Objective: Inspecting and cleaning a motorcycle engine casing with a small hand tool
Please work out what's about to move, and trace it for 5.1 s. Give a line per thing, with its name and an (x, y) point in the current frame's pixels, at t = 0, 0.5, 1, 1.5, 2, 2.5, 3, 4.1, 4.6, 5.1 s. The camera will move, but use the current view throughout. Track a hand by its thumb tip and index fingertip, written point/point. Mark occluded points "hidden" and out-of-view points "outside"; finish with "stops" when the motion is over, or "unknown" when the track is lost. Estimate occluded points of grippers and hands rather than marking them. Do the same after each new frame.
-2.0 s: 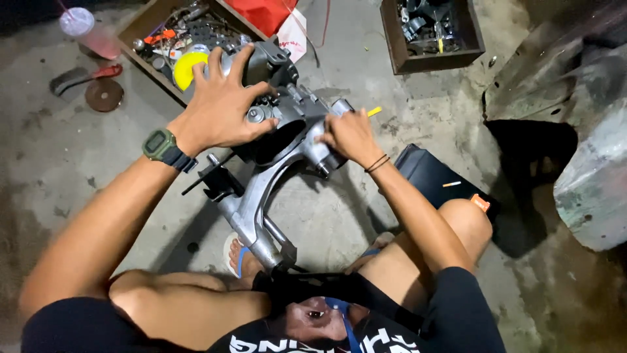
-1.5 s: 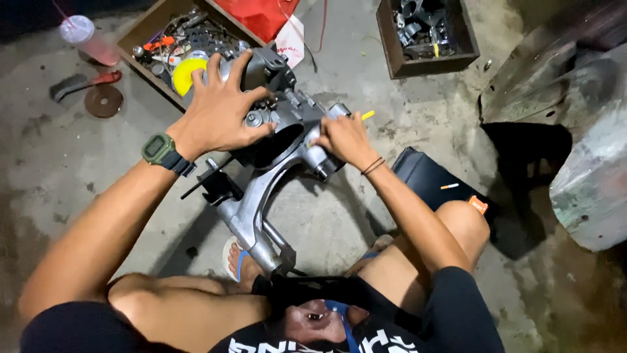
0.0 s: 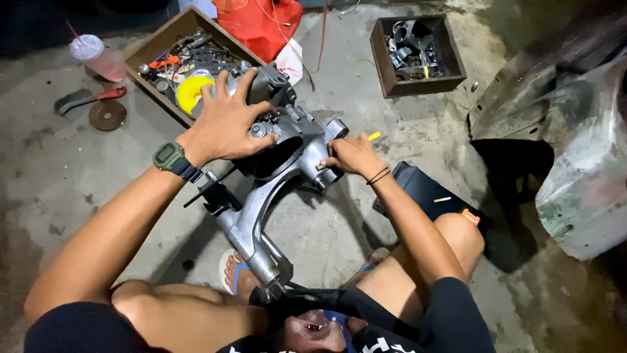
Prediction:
small yellow-handled brush: (352, 149) (350, 143) (349, 139) (352, 142) (349, 145) (350, 138) (350, 141) (354, 142) (352, 145) (350, 136)
right hand: (321, 164)/(335, 158) (319, 157)/(330, 152) (316, 149)/(331, 145) (319, 156)/(331, 151) (318, 159)/(331, 155) (317, 145)/(331, 143) (317, 152)/(329, 149) (323, 159)/(337, 155) (322, 162)/(334, 157) (318, 145)/(334, 144)

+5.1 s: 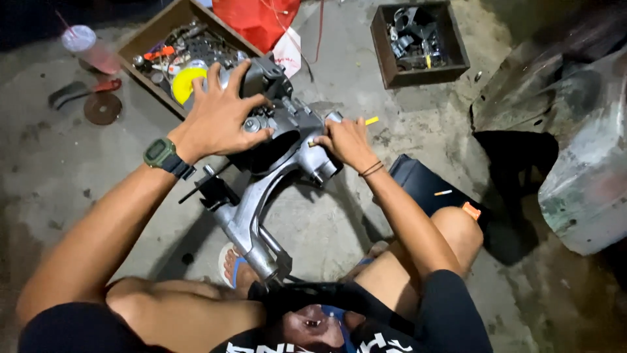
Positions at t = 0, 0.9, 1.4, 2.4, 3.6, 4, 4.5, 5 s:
small yellow-handled brush: (347, 130) (353, 126) (349, 151) (353, 166) (348, 164) (349, 164) (343, 172) (340, 178)
left hand: (266, 133)/(265, 101) (268, 132)/(266, 101) (271, 131)/(269, 97) (267, 132)/(266, 99) (271, 143)/(248, 102) (251, 166)/(200, 128) (244, 172)/(228, 164) (252, 167)/(224, 174)
right hand: (314, 139)/(331, 138) (316, 138)/(333, 133) (324, 139)/(333, 138) (329, 159)/(337, 161) (328, 153)/(334, 155) (324, 160)/(330, 161) (324, 168)/(326, 169) (319, 170)/(325, 174)

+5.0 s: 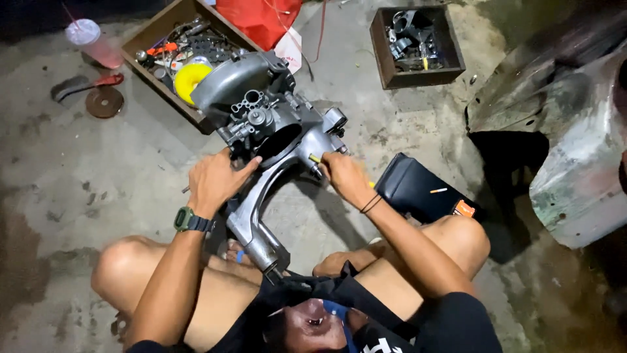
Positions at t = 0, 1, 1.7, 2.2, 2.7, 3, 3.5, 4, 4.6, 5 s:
small yellow-handled brush: (342, 172) (352, 163) (341, 173) (354, 170) (353, 172) (350, 174) (354, 170) (353, 170) (350, 173) (353, 168)
right hand: (322, 164)/(327, 168) (333, 155)/(335, 157) (323, 165)/(326, 171) (337, 163)/(337, 165) (336, 165)/(335, 166) (332, 164)/(334, 168) (337, 159)/(338, 164) (334, 160)/(336, 163) (332, 163)/(334, 168) (336, 160)/(337, 161)

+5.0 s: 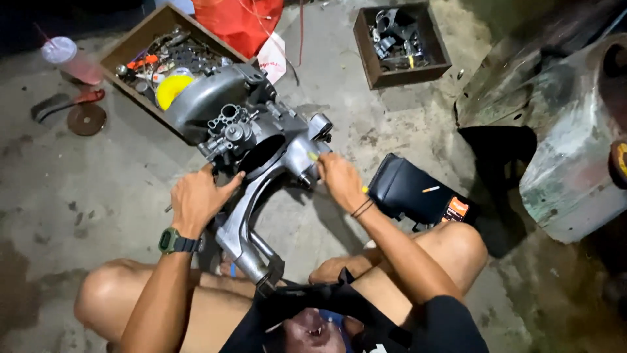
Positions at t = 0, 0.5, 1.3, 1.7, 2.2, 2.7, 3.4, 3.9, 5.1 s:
small yellow-handled brush: (338, 173) (333, 179) (331, 184) (335, 177) (343, 172) (341, 175) (331, 175) (331, 172) (317, 180)
right hand: (320, 165)/(322, 167) (315, 171)/(318, 174) (315, 172)/(315, 173) (316, 170)/(318, 172) (322, 162)/(326, 164) (320, 166)/(324, 170) (323, 176)/(321, 172) (335, 179)/(329, 174) (324, 190)/(316, 180)

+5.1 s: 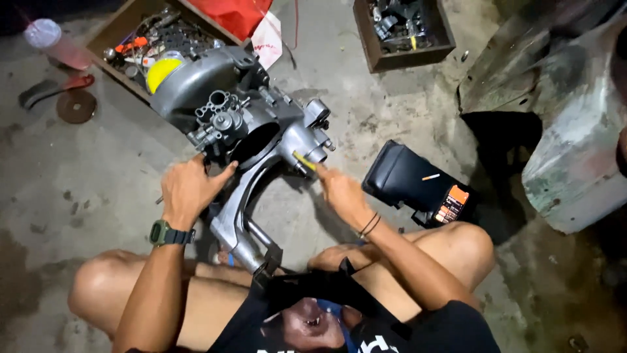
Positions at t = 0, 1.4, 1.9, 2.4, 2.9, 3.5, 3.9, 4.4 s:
small yellow-handled brush: (317, 170) (321, 141) (494, 134) (498, 221) (480, 196) stops
left hand: (233, 166)/(205, 175) (234, 164)/(207, 169) (232, 165)/(200, 173) (230, 155)/(201, 167) (213, 154)/(185, 164) (204, 155)/(176, 161) stops
right hand: (325, 180)/(317, 169) (333, 152)/(322, 141) (494, 152)/(500, 136) (490, 215)/(495, 216) (465, 192)/(465, 207) (465, 189)/(463, 200) (458, 191)/(460, 196) (460, 192)/(461, 201)

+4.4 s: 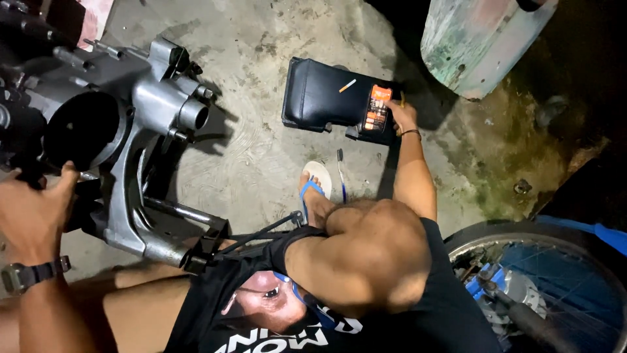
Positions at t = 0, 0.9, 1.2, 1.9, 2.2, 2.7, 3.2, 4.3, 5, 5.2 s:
right hand: (387, 101)/(392, 110) (383, 100)/(390, 108) (380, 101)/(389, 109) (386, 100)/(391, 115) (384, 102)/(390, 115) (387, 102)/(390, 114) (381, 112)/(386, 106) (384, 108)/(385, 111) (378, 117)/(385, 110) (380, 116)/(387, 109)

